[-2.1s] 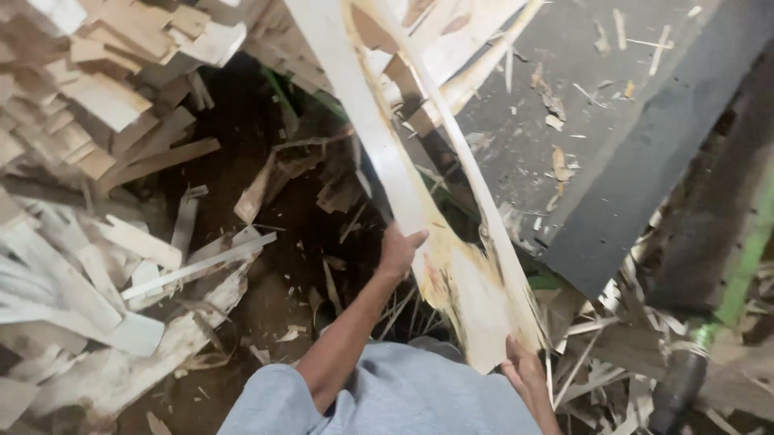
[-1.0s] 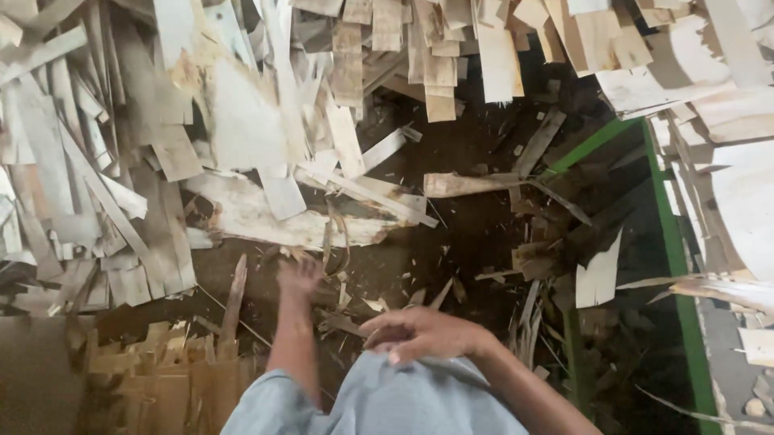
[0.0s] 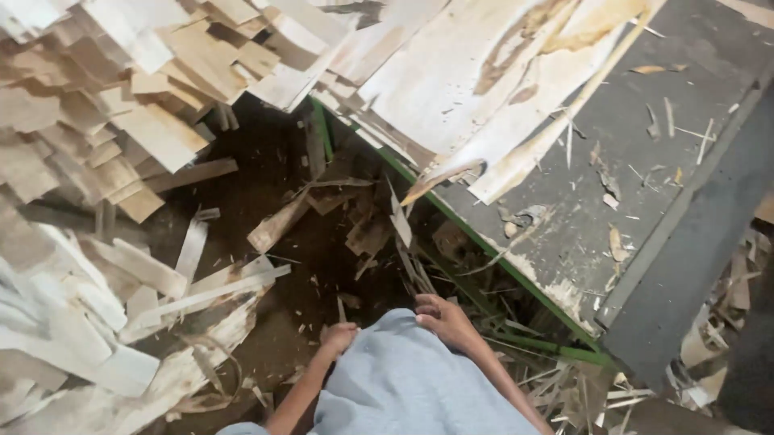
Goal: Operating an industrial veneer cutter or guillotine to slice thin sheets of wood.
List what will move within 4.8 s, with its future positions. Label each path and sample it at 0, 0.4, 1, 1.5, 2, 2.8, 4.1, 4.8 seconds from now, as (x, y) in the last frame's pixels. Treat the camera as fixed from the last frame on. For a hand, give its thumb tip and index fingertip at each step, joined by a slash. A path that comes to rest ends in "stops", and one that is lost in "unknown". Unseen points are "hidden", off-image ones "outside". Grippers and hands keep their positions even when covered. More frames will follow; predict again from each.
wide veneer sheet with a dark bark streak: (453, 66) (453, 66) (453, 66) (489, 31) (542, 14) (634, 84) (551, 155) (564, 168)
left hand: (355, 318)/(354, 316) (362, 222)/(359, 217) (391, 99)/(371, 76) (393, 75)/(388, 76) (475, 111)/(472, 110) (462, 167)/(468, 139) (452, 203)/(449, 192) (466, 253)/(469, 241)
right hand: (419, 320)/(418, 298) (435, 314)/(432, 305) (430, 251)/(433, 246) (444, 212)/(446, 209) (482, 91)/(500, 98) (648, 158)/(634, 156) (528, 272)/(523, 268) (527, 303)/(527, 296)

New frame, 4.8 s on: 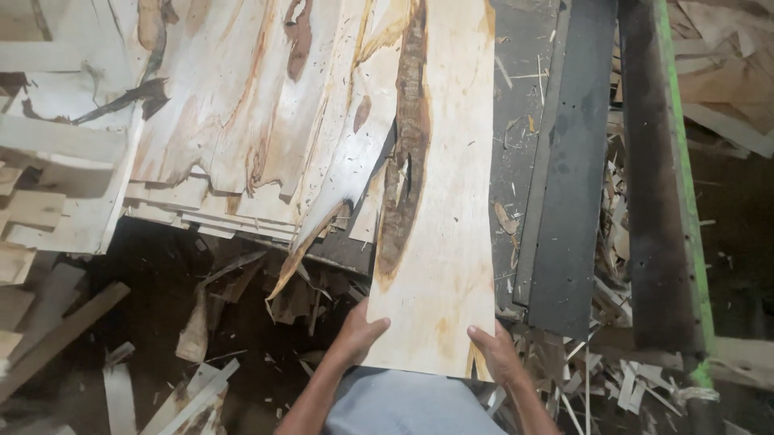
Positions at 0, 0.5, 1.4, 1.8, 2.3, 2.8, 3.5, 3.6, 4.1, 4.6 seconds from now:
wide veneer sheet with a dark bark streak: (445, 169) (455, 226) (471, 248) (468, 234) (469, 247) (482, 252) (467, 228) (457, 219) (493, 219) (492, 222)
left hand: (385, 317)/(386, 298) (386, 353)/(388, 331) (436, 299)/(411, 264) (428, 296)/(409, 285) (432, 278)/(408, 262) (420, 224)/(417, 219) (311, 229)/(307, 225) (343, 256)/(342, 246) (327, 225)/(306, 199) (417, 264)/(407, 255)
right hand: (470, 327)/(471, 313) (486, 370)/(482, 354) (485, 392)/(481, 376) (482, 388)/(476, 376) (480, 394)/(475, 390) (486, 398)/(480, 385) (488, 396)/(479, 386) (483, 392)/(475, 386) (494, 402)/(488, 394) (499, 399)/(490, 389)

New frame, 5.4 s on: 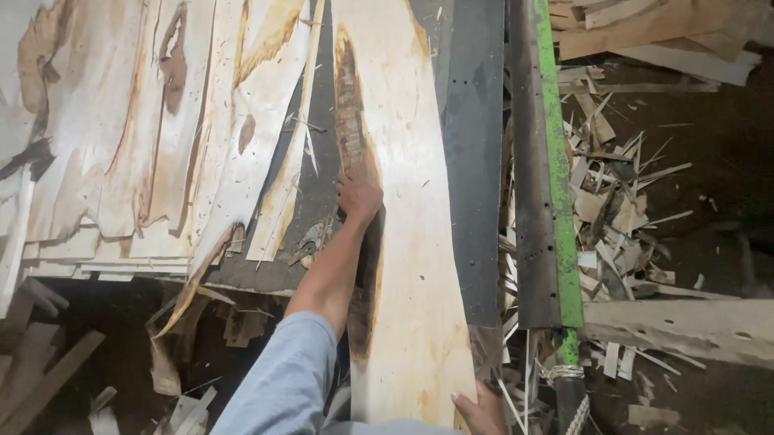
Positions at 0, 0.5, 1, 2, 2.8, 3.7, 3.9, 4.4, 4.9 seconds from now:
wide veneer sheet with a dark bark streak: (408, 187) (407, 190) (434, 187) (438, 215) (456, 191) (452, 193) (445, 192) (462, 214) (474, 209)
green cutter blade arm with black handle: (548, 151) (548, 151) (548, 151) (548, 151) (555, 200) (528, 197) (546, 199) (547, 191) (556, 194)
left hand: (373, 183)/(349, 177) (366, 178)/(356, 176) (378, 177)/(377, 172) (374, 390)/(369, 362) (398, 303)/(397, 281) (396, 298)/(392, 277) (383, 299)/(381, 278) (406, 350)/(398, 312) (401, 366)/(401, 339)
right hand: (456, 395)/(456, 379) (452, 375)/(454, 363) (464, 386)/(470, 373) (482, 380)/(492, 360) outside/(562, 402) (508, 418)/(521, 396) (530, 428)/(547, 401) outside/(548, 412) outside/(547, 423)

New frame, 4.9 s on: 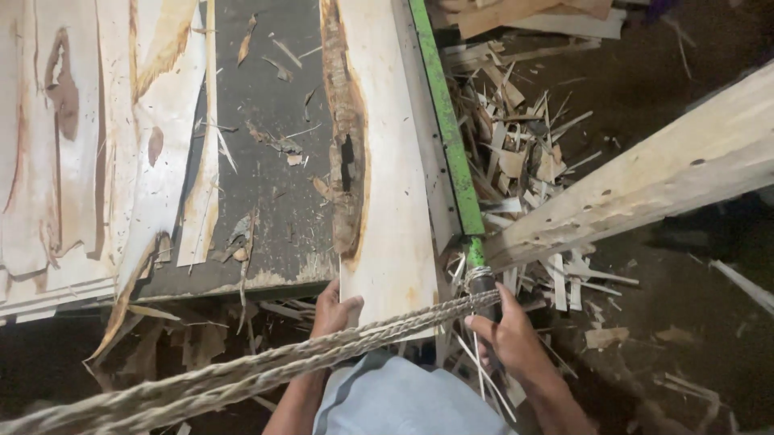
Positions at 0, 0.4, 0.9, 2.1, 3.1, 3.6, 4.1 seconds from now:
wide veneer sheet with a dark bark streak: (387, 145) (386, 143) (373, 136) (373, 146) (360, 135) (369, 132) (361, 131)
green cutter blade arm with black handle: (443, 109) (444, 107) (439, 97) (437, 102) (453, 106) (446, 106) (435, 91)
left hand: (360, 298)/(357, 277) (364, 289)/(362, 269) (361, 297)/(356, 277) (348, 293)/(343, 270) (345, 295)/(342, 277) (352, 301)/(347, 283) (360, 300)/(355, 282)
right hand: (467, 315)/(474, 288) (467, 314)/(473, 279) (459, 305)/(482, 269) (477, 306)/(483, 264) (454, 309)/(478, 270) (452, 316)/(472, 286) (453, 316)/(475, 278)

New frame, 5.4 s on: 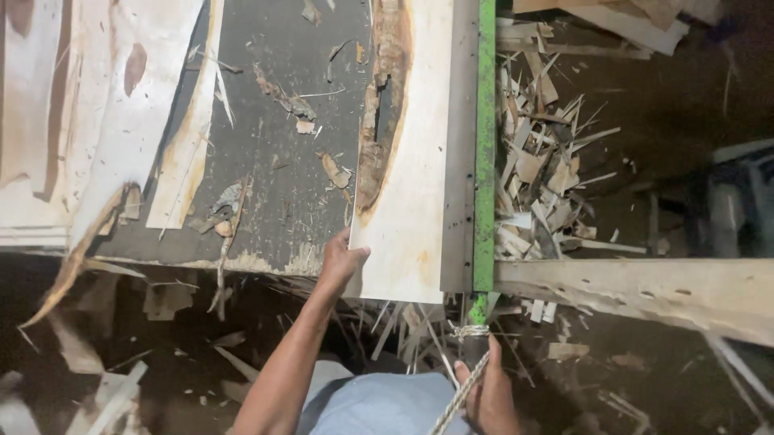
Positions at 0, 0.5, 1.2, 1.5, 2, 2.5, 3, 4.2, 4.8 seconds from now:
wide veneer sheet with a dark bark streak: (414, 133) (428, 135) (427, 129) (426, 129) (447, 154) (426, 144) (419, 161) (406, 173) (410, 159)
green cutter blade arm with black handle: (484, 139) (594, 194) (603, 189) (603, 193) (616, 214) (491, 173) (489, 216) (519, 222) (519, 222)
left hand: (366, 252)/(364, 230) (374, 240)/(369, 231) (379, 241)/(377, 229) (379, 242)/(377, 231) (389, 244)/(385, 235) (390, 240)/(384, 229) (392, 238)/(367, 215) (412, 234)/(382, 207) (414, 240)/(384, 214)
right hand: (460, 363)/(489, 330) (459, 354)/(493, 322) (467, 354)/(495, 323) (471, 353)/(496, 324) (469, 360)/(498, 331) (463, 340)/(479, 326) (491, 331)/(496, 318) (504, 310)/(496, 296) (489, 323)/(488, 303)

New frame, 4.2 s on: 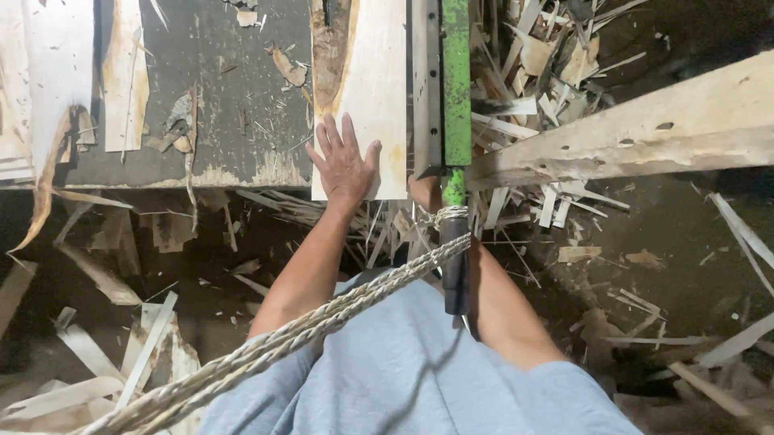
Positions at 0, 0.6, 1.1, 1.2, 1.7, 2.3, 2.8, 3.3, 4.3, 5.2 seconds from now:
wide veneer sheet with a dark bark streak: (366, 73) (368, 52) (378, 27) (379, 24) outside outside (362, 23) (372, 13) (378, 98) (364, 115)
long narrow pale veneer strip: hidden (434, 212) (515, 129) (517, 135) (562, 229) (222, 11) (147, 78) stops
left hand: (378, 145)/(342, 117) (380, 152)/(344, 124) (382, 151)/(349, 120) (385, 149)/(350, 119) (421, 152)/(422, 136) (322, 96)/(322, 81) (343, 171)/(316, 139) (369, 196)/(354, 167) (370, 121)/(361, 132) (118, 93)/(134, 96)
right hand: (485, 225)/(477, 212) (469, 240)/(470, 220) (499, 261)/(503, 234) (503, 266)/(508, 237) (540, 280)/(546, 221) (425, 232)/(412, 212) (456, 183)/(446, 171) (421, 235)/(427, 223) (409, 293)/(408, 279) (434, 288)/(432, 288)

